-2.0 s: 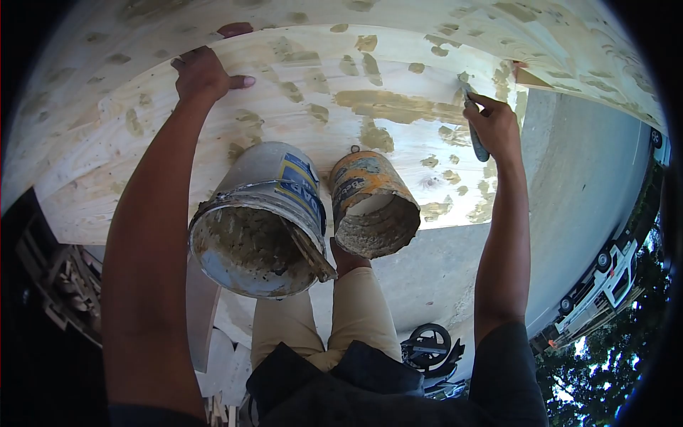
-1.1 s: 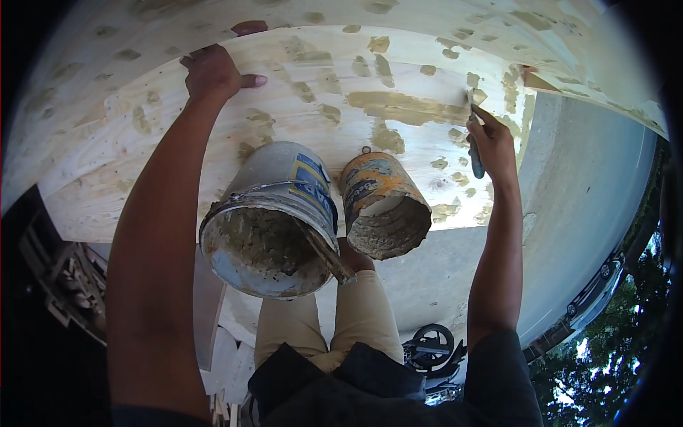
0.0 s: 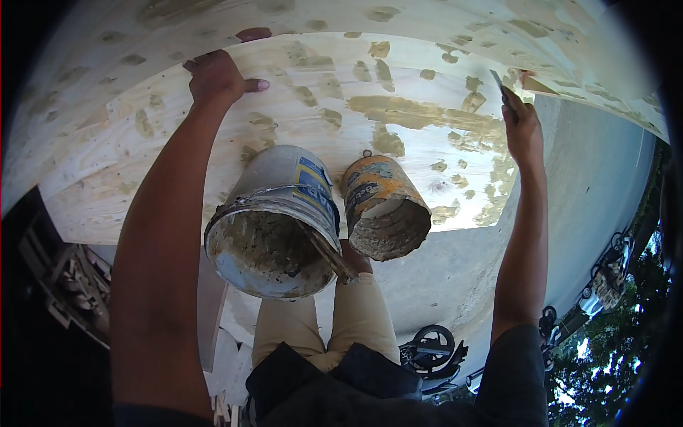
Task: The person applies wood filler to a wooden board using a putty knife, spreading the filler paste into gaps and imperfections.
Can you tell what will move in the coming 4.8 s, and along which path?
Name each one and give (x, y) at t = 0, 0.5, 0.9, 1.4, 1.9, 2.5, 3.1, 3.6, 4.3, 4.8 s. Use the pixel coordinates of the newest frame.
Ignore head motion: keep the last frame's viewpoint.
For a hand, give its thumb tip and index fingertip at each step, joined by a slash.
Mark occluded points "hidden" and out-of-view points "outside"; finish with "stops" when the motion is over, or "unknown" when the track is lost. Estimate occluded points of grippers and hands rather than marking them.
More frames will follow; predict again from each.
green-handled putty knife: (509, 98) (479, 121) (482, 126) (480, 124) (490, 123) (492, 140) (490, 154) (493, 148) (495, 139) (401, 240)
left hand: (261, 88)/(220, 52) (259, 89)/(221, 53) (257, 90)/(226, 52) (253, 84)/(234, 49) (259, 85)/(241, 47) (256, 84)/(238, 48) (257, 83)/(237, 50) (258, 84)/(240, 46) (256, 86)/(238, 51) (255, 87)/(237, 53)
right hand: (504, 109)/(506, 91) (477, 122)/(478, 102) (476, 127)/(479, 107) (476, 124)/(480, 104) (485, 124)/(488, 109) (487, 138)/(496, 127) (487, 143)/(492, 131) (491, 139)/(495, 129) (497, 137)/(487, 119) (418, 258)/(414, 240)

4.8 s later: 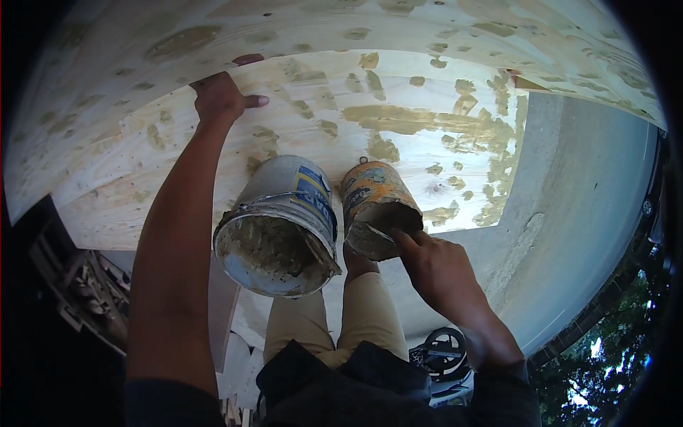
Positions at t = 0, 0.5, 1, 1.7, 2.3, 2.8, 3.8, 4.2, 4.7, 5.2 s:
green-handled putty knife: (393, 240) (387, 248) (278, 281) (273, 276) (269, 272) (250, 121) (254, 105) (263, 112) (325, 132) (238, 102)
left hand: (257, 102)/(238, 71) (259, 101)/(233, 66) (266, 103)/(226, 72) (260, 99)/(215, 71) (171, 152)/(155, 143) (170, 151)/(150, 145) unknown
right hand: (409, 257)/(405, 240) (405, 261)/(409, 254) (302, 304)/(283, 281) (278, 260)/(279, 256) (281, 296)/(281, 291) (255, 130)/(250, 114) (259, 114)/(254, 106) (269, 121)/(261, 114) (338, 148)/(322, 132) (247, 114)/(236, 101)

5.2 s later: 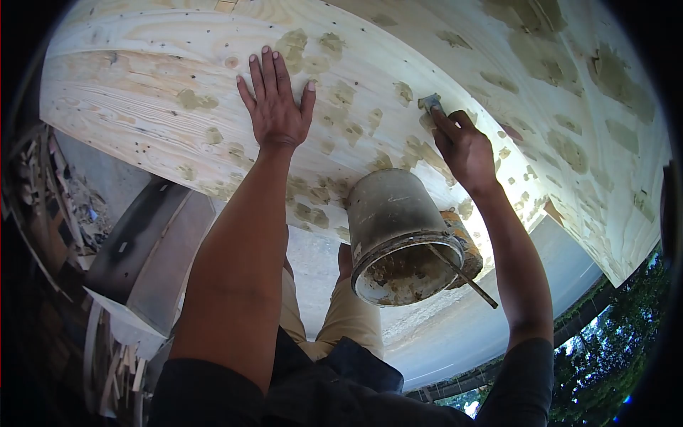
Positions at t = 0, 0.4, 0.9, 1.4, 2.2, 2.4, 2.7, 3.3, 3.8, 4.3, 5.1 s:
green-handled putty knife: (441, 118) (429, 117) (419, 117) (448, 133) (444, 91) (446, 86) (443, 93) (420, 81) (429, 102) (479, 118) (482, 118)
right hand: (442, 137)/(437, 114) (432, 137)/(428, 115) (426, 134)/(416, 114) (449, 144)/(444, 125) (447, 108)/(442, 81) (452, 107)/(448, 80) (452, 106)/(444, 82) (427, 100)/(419, 76) (437, 125)/(425, 100) (477, 133)/(479, 113) (483, 131)/(480, 108)

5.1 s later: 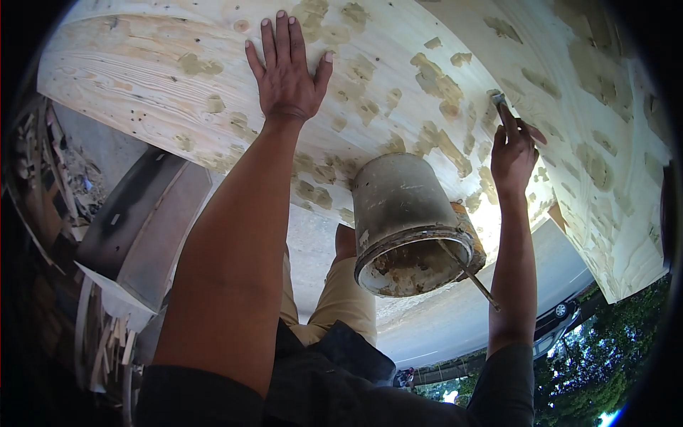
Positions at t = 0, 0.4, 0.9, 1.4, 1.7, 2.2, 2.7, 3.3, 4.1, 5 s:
green-handled putty knife: (505, 114) (513, 126) (519, 126) (521, 131) (521, 138) (505, 157) (498, 150) (494, 144) stops
right hand: (504, 127)/(504, 103) (511, 134)/(513, 115) (512, 129)/(516, 125) (519, 143)/(519, 125) (517, 149)/(517, 126) (504, 168)/(506, 147) (497, 158)/(500, 138) (492, 154)/(495, 133) (487, 156)/(489, 131) (486, 155)/(488, 131)

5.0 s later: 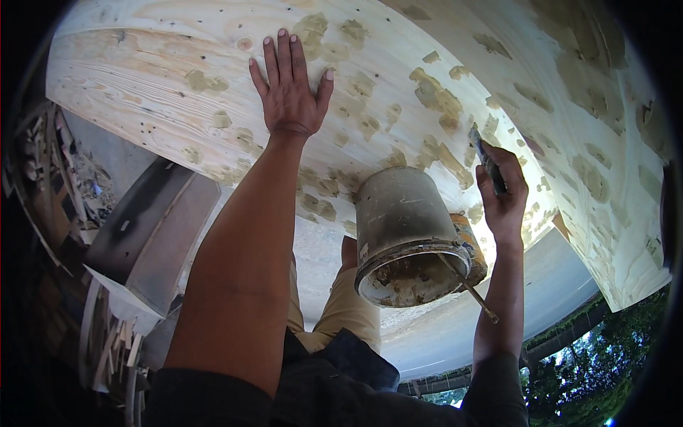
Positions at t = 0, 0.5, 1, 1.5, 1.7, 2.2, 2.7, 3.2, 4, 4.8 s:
green-handled putty knife: (487, 159) (490, 161) (468, 163) (441, 104) (482, 145) (510, 253) (478, 241) (517, 201) (510, 199) (436, 209)
right hand: (483, 169)/(485, 145) (486, 170)/(489, 146) (468, 172)/(468, 148) (455, 126)/(443, 107) (486, 161)/(479, 141) (518, 265)/(516, 223) (489, 248)/(483, 207) (549, 207)/(539, 185) (543, 199)/(540, 173) (458, 204)/(447, 164)

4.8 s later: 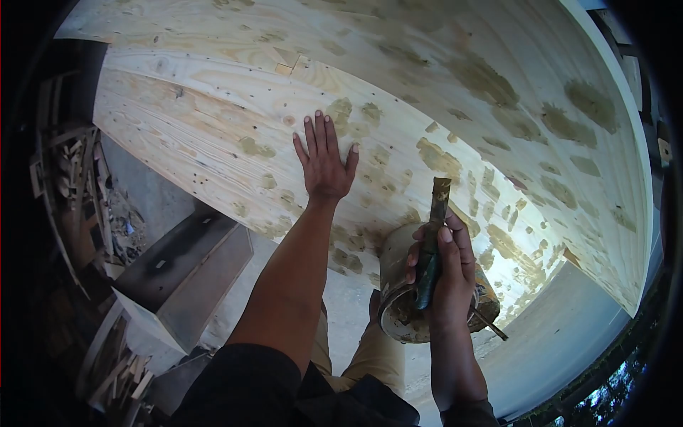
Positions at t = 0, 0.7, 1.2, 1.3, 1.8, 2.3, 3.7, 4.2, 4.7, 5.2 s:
green-handled putty knife: (433, 237) (333, 156) (312, 128) (320, 114) (294, 137) (276, 132) (277, 123) (260, 120) (254, 112) (263, 125)
left hand: (354, 146)/(325, 117) (292, 134)/(281, 106) (212, 96)/(195, 85) stops
right hand: (447, 230)/(440, 205) (322, 150)/(336, 130) (305, 128)/(318, 111) (307, 118)/(321, 104) (285, 133)/(296, 122) (271, 136)/(277, 121) (269, 115)/(285, 101) (254, 126)/(263, 110) (245, 116)/(258, 105) (259, 122)/(266, 111)

